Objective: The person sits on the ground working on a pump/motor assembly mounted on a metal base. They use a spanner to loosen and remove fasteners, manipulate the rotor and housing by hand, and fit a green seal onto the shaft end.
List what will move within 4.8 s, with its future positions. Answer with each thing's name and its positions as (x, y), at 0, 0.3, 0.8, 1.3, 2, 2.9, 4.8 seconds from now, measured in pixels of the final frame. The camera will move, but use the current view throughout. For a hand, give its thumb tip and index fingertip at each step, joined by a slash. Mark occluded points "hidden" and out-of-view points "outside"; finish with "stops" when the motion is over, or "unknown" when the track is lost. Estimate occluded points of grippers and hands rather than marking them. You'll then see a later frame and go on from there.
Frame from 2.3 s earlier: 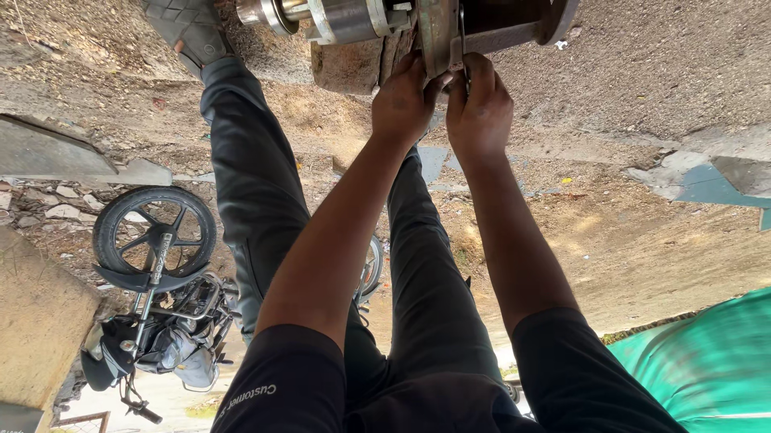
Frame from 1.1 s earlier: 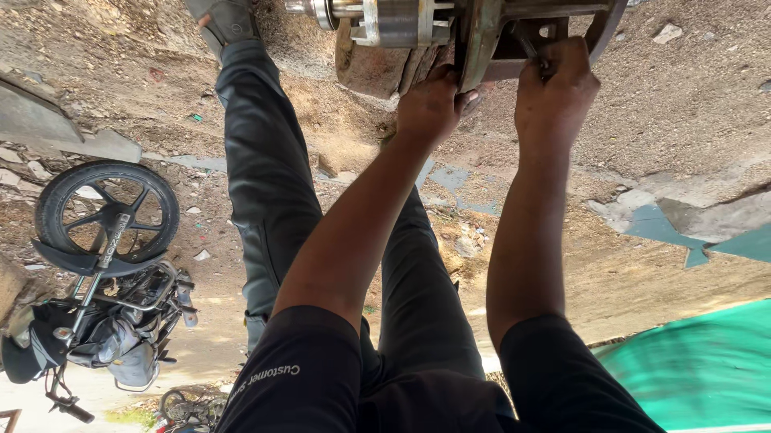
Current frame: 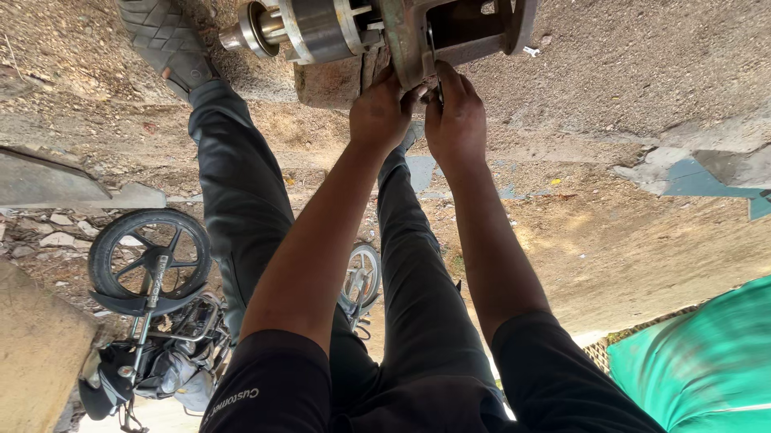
pump housing with rotor and shaft: (392, 24) (388, 23) (389, 23) (387, 24) (375, 27) (385, 33) outside
steel open-ended spanner: (434, 63) (434, 60) (434, 54) (431, 45) (450, 86) (513, 58) hidden
left hand: (423, 90)/(413, 72) (421, 91)/(412, 74) (419, 90)/(411, 74) (419, 89)/(410, 71) (385, 72)/(373, 74) outside outside
right hand: (438, 94)/(439, 62) (434, 90)/(434, 62) (433, 73)/(450, 53) (432, 55)/(450, 35) (459, 115)/(461, 97) (508, 62)/(522, 50) (399, 3)/outside

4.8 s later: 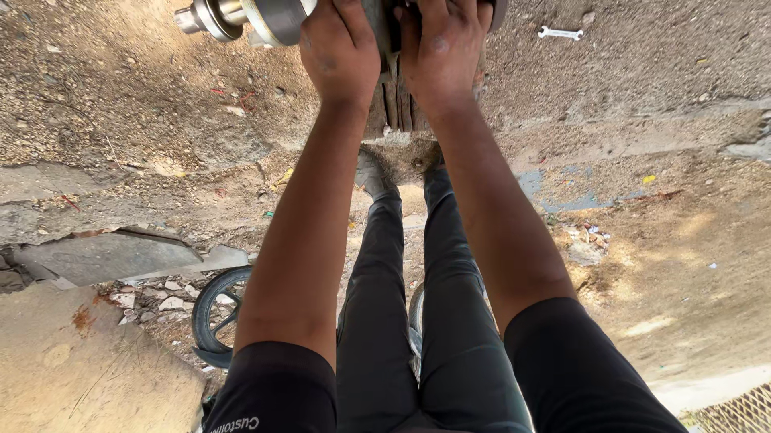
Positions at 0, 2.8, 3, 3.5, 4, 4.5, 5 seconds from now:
left hand: outside/(352, 10) (390, 79)/(365, 10) stops
right hand: (409, 9)/outside (421, 4)/outside (430, 8)/outside (416, 6)/outside outside outside outside

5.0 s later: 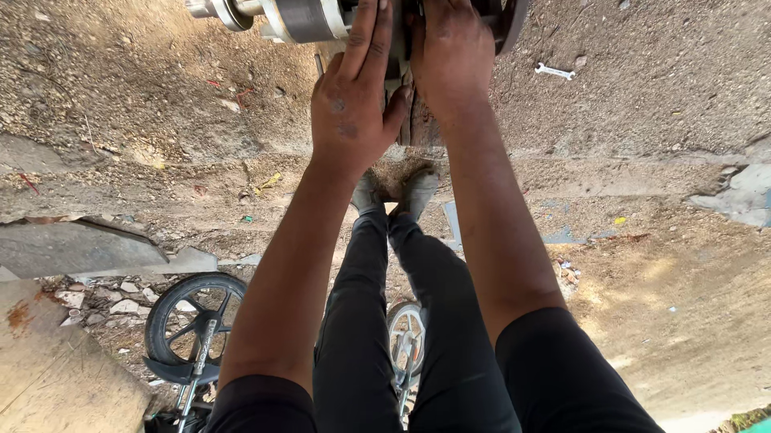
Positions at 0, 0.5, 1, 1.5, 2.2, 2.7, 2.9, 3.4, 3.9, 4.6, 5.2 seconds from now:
pump housing with rotor and shaft: (352, 17) outside outside outside outside outside outside outside outside outside outside
left hand: (398, 90)/(381, 13) (393, 82)/outside (388, 74)/outside (385, 38)/outside (407, 46)/outside (407, 51)/outside (407, 47)/outside (409, 44)/outside (408, 50)/outside (407, 45)/outside (407, 46)/outside
right hand: (416, 13)/outside (390, 15)/outside outside outside outside outside outside outside outside outside outside

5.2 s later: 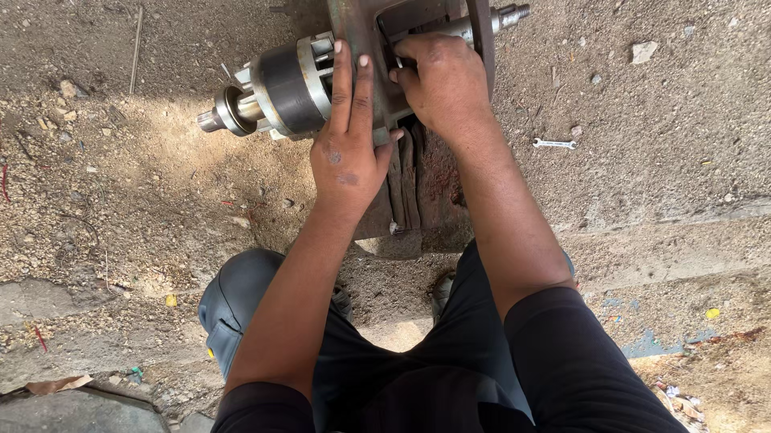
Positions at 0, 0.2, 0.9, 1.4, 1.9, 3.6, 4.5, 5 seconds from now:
pump housing with rotor and shaft: (357, 70) (355, 68) (357, 67) (356, 68) (356, 68) (335, 109) (360, 72) (361, 74)
steel open-ended spanner: (394, 55) (392, 54) (394, 4) (390, 52) (391, 60) hidden (406, 65) (400, 50)
left hand: (398, 132)/(362, 59) (398, 130)/(363, 59) (399, 130)/(365, 56) (382, 135)/(364, 56) (380, 135)/(364, 58) (436, 240)/(388, 170) (404, 169)/(380, 114) (397, 166)/(381, 114)
right hand: (397, 73)/(402, 55) (394, 72)/(399, 55) (390, 6)/outside (401, 74)/(406, 63) (405, 77)/(404, 64) unknown

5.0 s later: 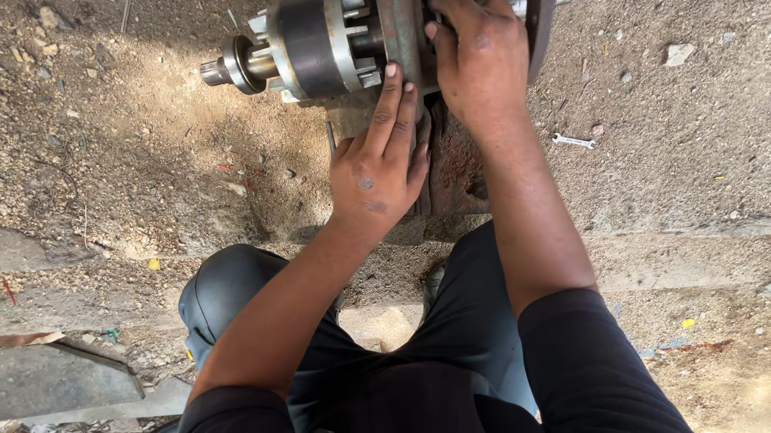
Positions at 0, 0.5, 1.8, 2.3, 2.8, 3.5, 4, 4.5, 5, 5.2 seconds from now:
left hand: (418, 146)/(409, 87) (425, 147)/(411, 82) (415, 148)/(409, 85) (410, 143)/(408, 88) (408, 145)/(408, 85) (404, 149)/(404, 88) (405, 144)/(404, 87) stops
right hand: (439, 26)/(437, 1) (445, 8)/outside unknown

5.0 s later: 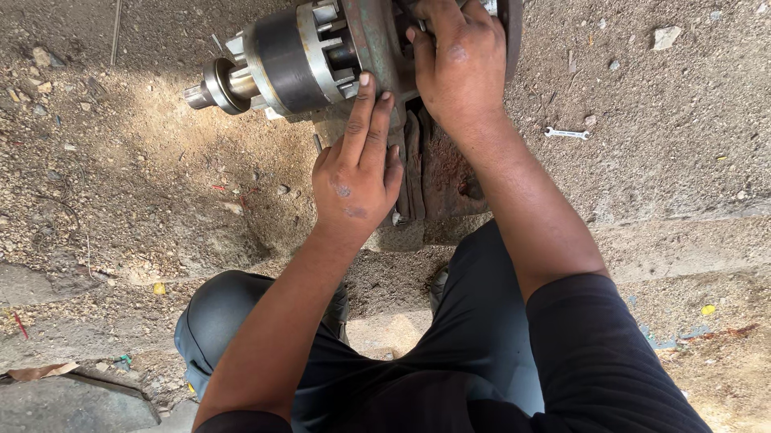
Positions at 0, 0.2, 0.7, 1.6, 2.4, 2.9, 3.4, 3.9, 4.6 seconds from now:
steel open-ended spanner: (417, 20) (413, 26) (407, 33) (403, 19) (445, 5) (432, 10) (423, 13) hidden hidden
right hand: (418, 29)/(422, 12) (411, 33)/(416, 21) (414, 43)/(409, 28) (403, 31)/(408, 10) (445, 22)/(454, 2) (424, 11)/(438, 2) (428, 21)/(428, 10) (426, 37)/(413, 5) (419, 35)/(414, 22)

